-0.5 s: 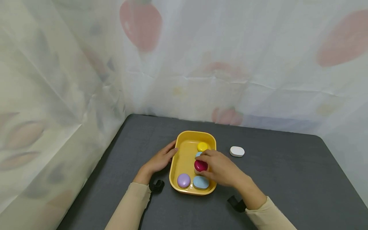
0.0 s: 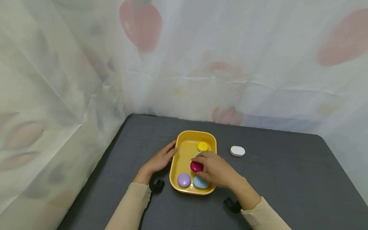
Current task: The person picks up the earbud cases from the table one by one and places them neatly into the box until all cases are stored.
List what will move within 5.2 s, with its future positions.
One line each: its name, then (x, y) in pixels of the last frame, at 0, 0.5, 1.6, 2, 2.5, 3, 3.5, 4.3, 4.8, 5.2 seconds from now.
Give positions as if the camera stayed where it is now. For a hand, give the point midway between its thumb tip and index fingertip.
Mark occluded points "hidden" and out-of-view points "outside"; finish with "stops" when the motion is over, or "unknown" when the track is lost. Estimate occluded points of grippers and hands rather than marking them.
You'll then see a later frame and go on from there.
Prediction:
round magenta earbud case: (197, 167) (193, 166) (187, 166) stops
right hand: (190, 169) (187, 169) (181, 167) (180, 168) (180, 168) (180, 168) (181, 167) (183, 166) (188, 162) (191, 160)

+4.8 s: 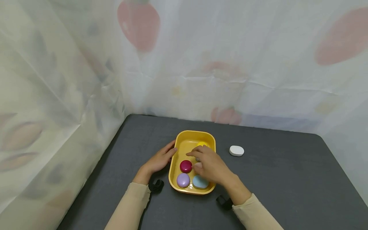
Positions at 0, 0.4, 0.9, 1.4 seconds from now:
right hand: (187, 161) (190, 160) (194, 158) (200, 156)

